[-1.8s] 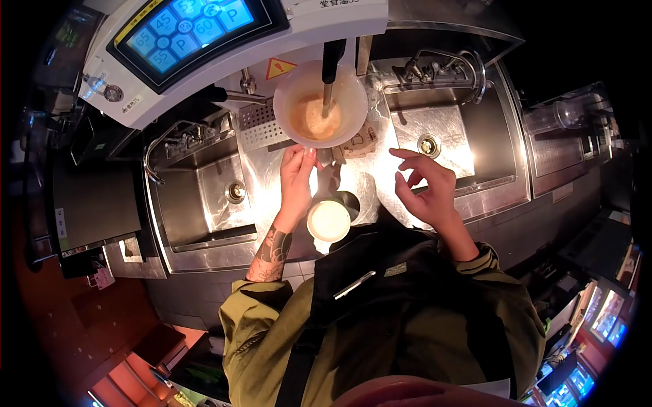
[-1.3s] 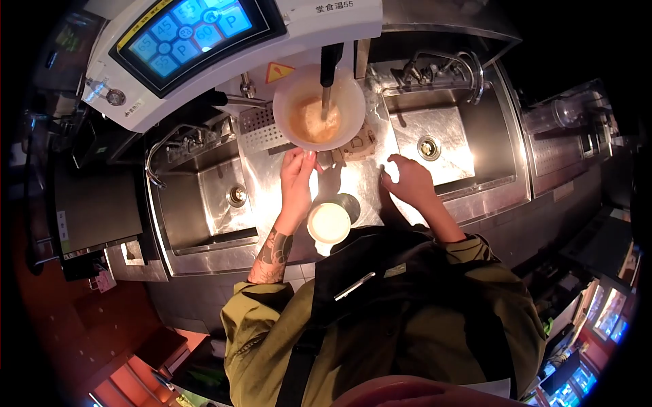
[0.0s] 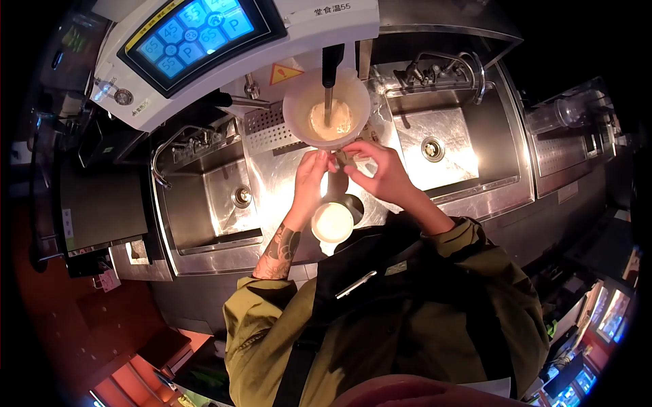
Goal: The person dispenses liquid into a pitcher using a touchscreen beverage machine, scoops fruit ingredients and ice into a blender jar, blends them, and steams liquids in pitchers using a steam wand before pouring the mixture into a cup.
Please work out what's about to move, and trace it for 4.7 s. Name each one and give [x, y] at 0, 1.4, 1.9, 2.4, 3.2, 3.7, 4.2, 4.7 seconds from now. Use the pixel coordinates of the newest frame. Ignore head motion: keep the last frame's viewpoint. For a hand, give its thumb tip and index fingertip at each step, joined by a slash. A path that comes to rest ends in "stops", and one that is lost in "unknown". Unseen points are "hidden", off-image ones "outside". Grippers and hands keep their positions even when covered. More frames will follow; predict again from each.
translucent plastic pitcher: [327, 109] [320, 113] [321, 116] [320, 116] [335, 111] [402, 93] [405, 130] [410, 187]
left hand: [320, 153]/[331, 159] [267, 161]/[234, 130] [262, 179]/[232, 138] [260, 173]/[231, 141] [236, 248]/[244, 192] [350, 258]/[316, 232] [356, 240]/[316, 225] [360, 236]/[330, 221]
right hand: [349, 168]/[348, 151] [324, 158]/[338, 136] [325, 158]/[338, 139] [323, 160]/[334, 139] [344, 152]/[372, 149] [414, 135]/[418, 114] [419, 161]/[445, 156] [439, 209]/[461, 190]

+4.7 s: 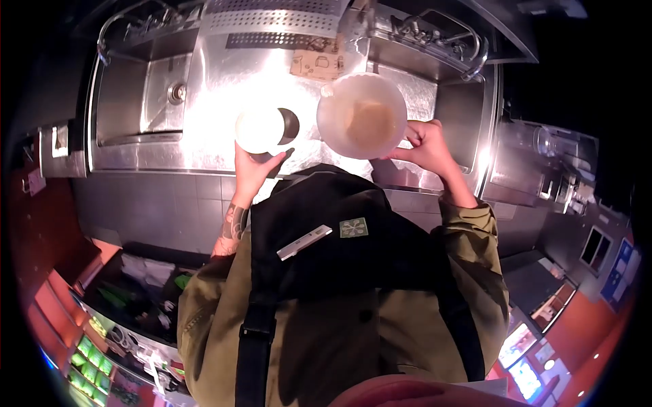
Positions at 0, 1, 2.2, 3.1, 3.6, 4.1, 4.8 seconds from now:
translucent plastic pitcher: [362, 116] [294, 140] [274, 142] [269, 138] [267, 136] [324, 140] [388, 122]
left hand: [285, 154]/[257, 129] [267, 138]/[261, 124] [278, 150]/[251, 116] [276, 148]/[249, 116] [275, 150]/[249, 115] [275, 147]/[255, 116] [285, 139]/[270, 130]
right hand: [386, 152]/[419, 143] [334, 175]/[362, 149] [318, 172]/[333, 139] [313, 167]/[327, 139] [311, 162]/[318, 135] [345, 176]/[366, 171] [400, 110]/[396, 121]

